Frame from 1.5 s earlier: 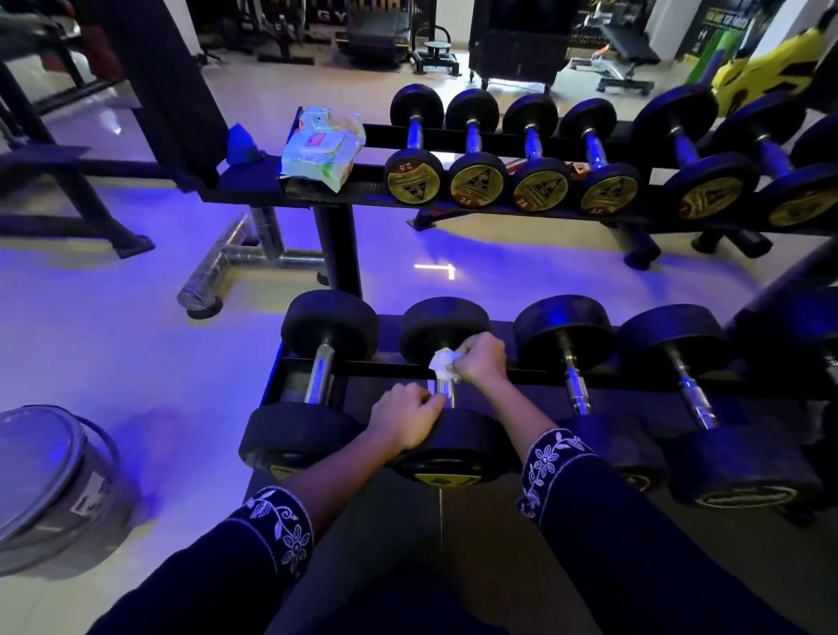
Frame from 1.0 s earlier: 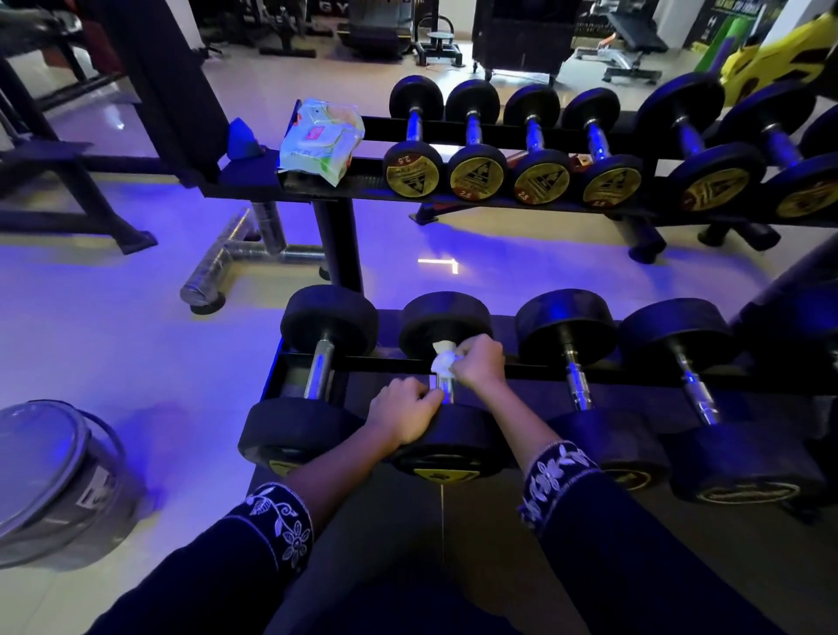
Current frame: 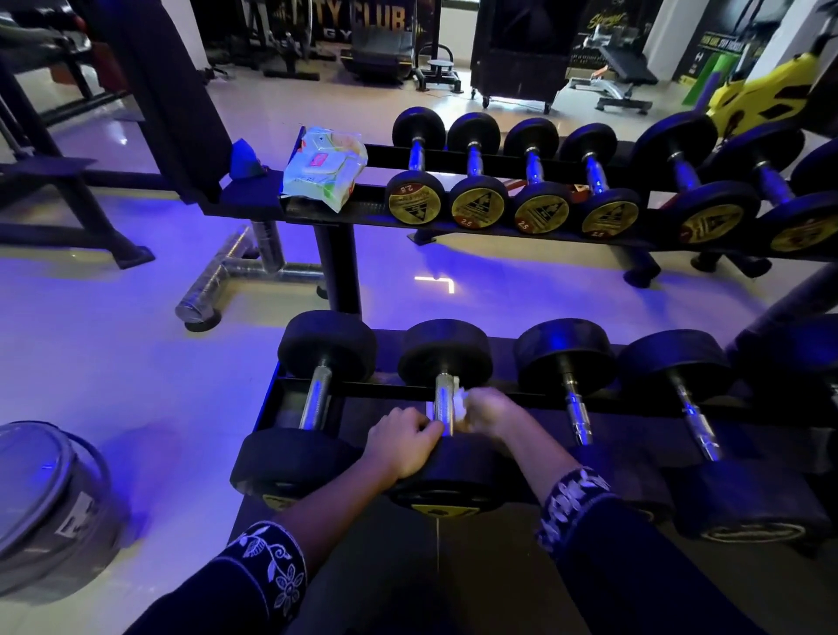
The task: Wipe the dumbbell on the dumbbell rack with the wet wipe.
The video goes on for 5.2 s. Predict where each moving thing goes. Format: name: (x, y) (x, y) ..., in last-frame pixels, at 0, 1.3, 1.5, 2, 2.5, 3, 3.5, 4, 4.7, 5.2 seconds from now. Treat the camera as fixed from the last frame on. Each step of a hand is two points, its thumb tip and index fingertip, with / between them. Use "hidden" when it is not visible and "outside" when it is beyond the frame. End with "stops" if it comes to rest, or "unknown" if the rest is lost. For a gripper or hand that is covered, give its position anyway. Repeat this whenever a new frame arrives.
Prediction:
white wet wipe: (456, 406) (430, 390) (426, 401) (430, 390) (458, 399) (463, 400) (483, 380) (469, 392) (473, 405) (475, 393)
black dumbbell with yellow triangular label: (445, 411) (443, 412) (444, 412) (444, 411) (447, 410) (448, 408) (480, 412) stops
left hand: (436, 420)/(425, 443) (436, 420)/(423, 437) (436, 418)/(422, 431) (437, 418)/(424, 438) (440, 418)/(425, 448) (455, 472)/(443, 436) (527, 504)/(499, 434) (536, 473)/(496, 450) (488, 424)/(477, 456) (489, 425)/(474, 456)
right hand: (467, 410)/(456, 405) (439, 383)/(439, 379) (433, 404)/(436, 398) (441, 385)/(441, 385) (470, 403)/(453, 402) (470, 413)/(465, 405) (499, 385)/(488, 381) (483, 387)/(474, 386) (490, 406)/(482, 398) (491, 394)/(483, 388)

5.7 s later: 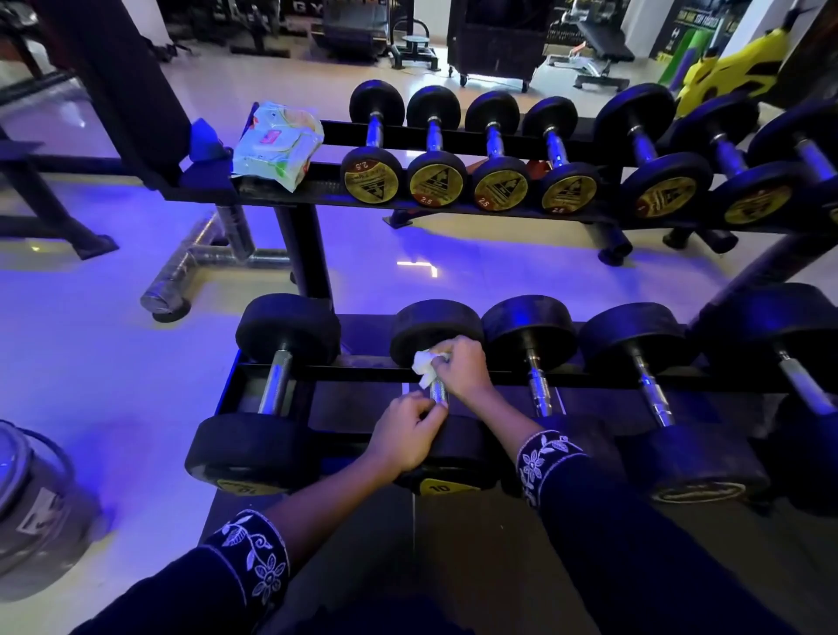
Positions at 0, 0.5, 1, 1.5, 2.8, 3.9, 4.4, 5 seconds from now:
white wet wipe: (426, 367) (449, 368) (451, 380) (455, 396) (436, 381) (394, 378) (442, 362) (559, 377)
black dumbbell with yellow triangular label: (440, 391) (440, 392) (437, 390) (438, 390) (434, 391) (397, 392) (405, 391) (405, 391)
left hand: (443, 401)/(429, 432) (444, 401)/(436, 432) (441, 401)/(440, 427) (441, 401)/(438, 427) (433, 400)/(425, 433) (404, 395)/(395, 410) (449, 397)/(437, 402) (589, 406)/(569, 413)
right hand: (439, 362)/(432, 356) (459, 382)/(454, 376) (459, 395)/(446, 381) (464, 409)/(457, 399) (442, 387)/(444, 383) (404, 390)/(411, 385) (447, 379)/(453, 374) (571, 388)/(565, 382)

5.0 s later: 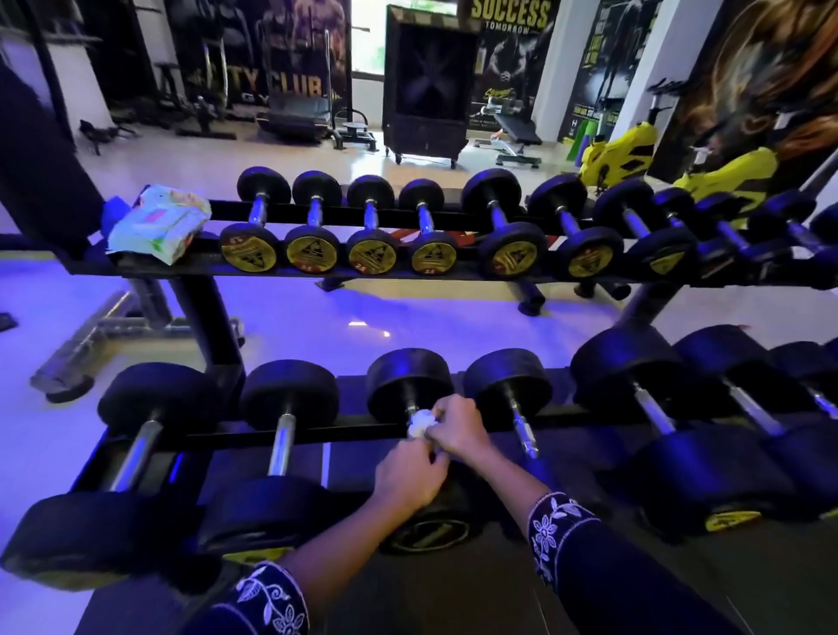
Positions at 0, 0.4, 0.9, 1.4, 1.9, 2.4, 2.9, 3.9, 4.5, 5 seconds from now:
left hand: (442, 449)/(431, 458) (421, 450)/(425, 471) (416, 448)/(416, 472) (421, 445)/(412, 471) (417, 446)/(410, 473) (415, 445)/(404, 471) (417, 437)/(403, 456) (431, 441)/(423, 462) (417, 442)/(410, 463) (422, 443)/(412, 458)
right hand: (433, 432)/(427, 427) (422, 434)/(419, 430) (416, 418)/(416, 414) (420, 419)/(420, 418) (427, 422)/(426, 425) (427, 420)/(427, 425) (419, 428)/(421, 430) (428, 444)/(439, 439) (422, 431)/(432, 431) (424, 437)/(430, 430)

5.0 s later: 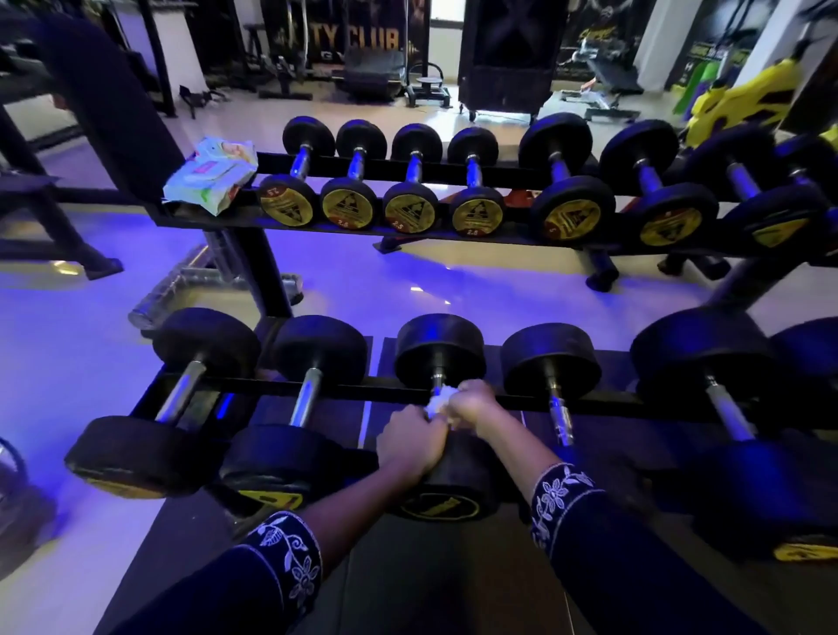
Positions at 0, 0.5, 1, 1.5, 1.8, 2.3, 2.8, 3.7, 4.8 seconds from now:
right hand: (447, 407)/(453, 401) (454, 380)/(444, 377) (450, 378)/(436, 380) (445, 387)/(435, 386) (445, 418)/(451, 421) (441, 411)/(448, 423) (436, 412)/(439, 418) (432, 391)/(440, 391) (449, 400)/(437, 404)

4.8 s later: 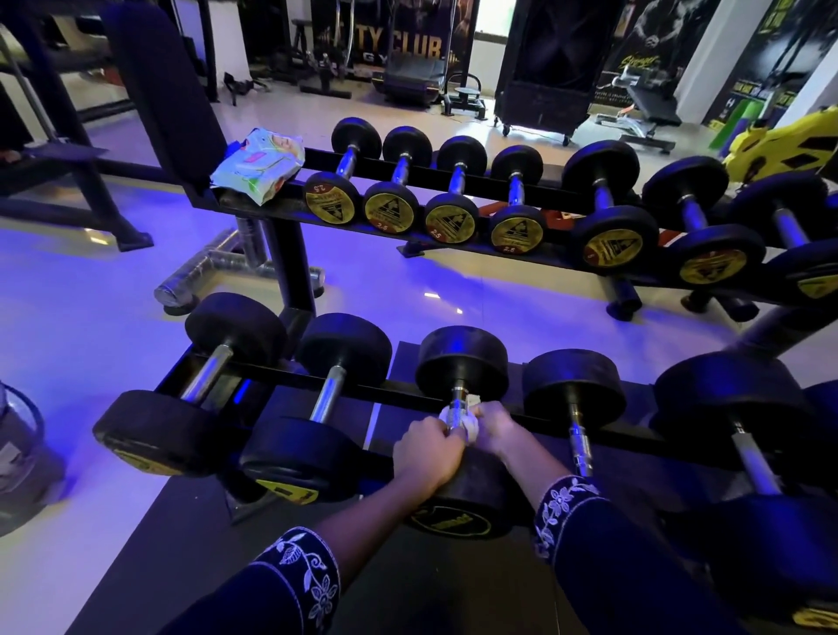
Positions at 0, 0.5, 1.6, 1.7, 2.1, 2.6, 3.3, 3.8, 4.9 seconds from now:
white wet wipe: (463, 416) (465, 414) (416, 416) (415, 412) (420, 412) (421, 414) (436, 406) (436, 405) (495, 414)
black dumbbell with yellow ring label: (457, 420) (458, 422) (429, 412) (430, 413) stops
left hand: (458, 426)/(445, 440) (457, 428)/(445, 442) (424, 432)/(411, 437) (423, 429)/(418, 432) (421, 426)/(421, 434) (423, 427)/(417, 438) (427, 427)/(419, 436) (426, 426)/(421, 434) (482, 437)/(475, 437)
right hand: (469, 414)/(456, 417) (469, 420)/(458, 424) (406, 416)/(432, 419) (415, 413)/(440, 417) (413, 423)/(434, 417) (419, 429)/(431, 429) (453, 403)/(435, 402) (448, 397)/(432, 401) (505, 418)/(484, 410)

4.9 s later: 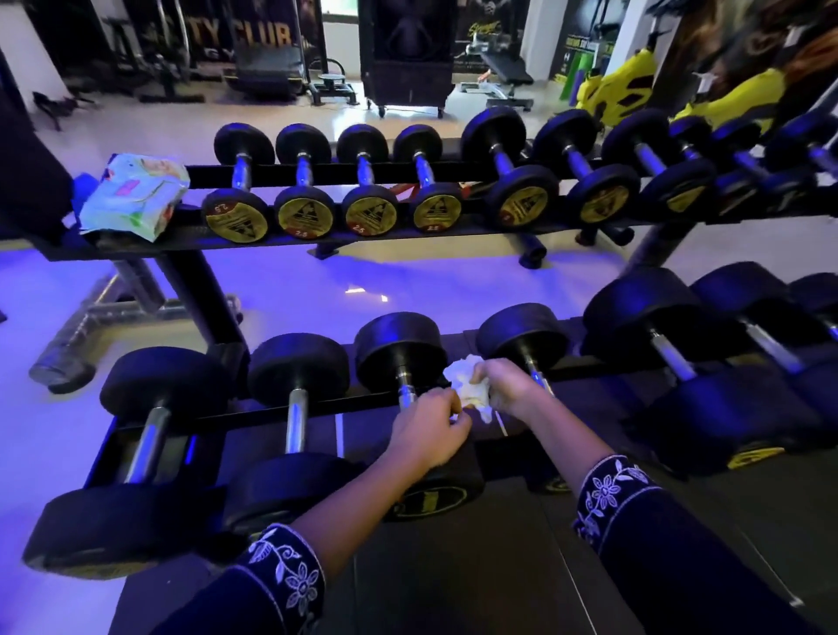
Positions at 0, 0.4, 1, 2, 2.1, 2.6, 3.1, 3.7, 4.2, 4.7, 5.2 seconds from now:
white wet wipe: (469, 385) (550, 373) (539, 392) (540, 370) (538, 378) (540, 372) (535, 374) (555, 382) (571, 394) (540, 392) (538, 395)
left hand: (464, 411)/(457, 413) (572, 399)/(562, 414) (571, 394)/(560, 412) (580, 395)/(575, 424) (575, 396)/(574, 424) (574, 398)/(568, 425) (574, 398)/(568, 425) (570, 398)/(569, 426) stops
right hand: (479, 386)/(459, 385) (562, 375)/(551, 365) (558, 397)/(561, 402) (541, 376)/(549, 373) (547, 386)/(551, 384) (540, 376)/(549, 374) (537, 376)/(543, 372) (563, 385)/(557, 389) (567, 379)/(559, 387) (547, 394)/(543, 386) (565, 397)/(558, 399)

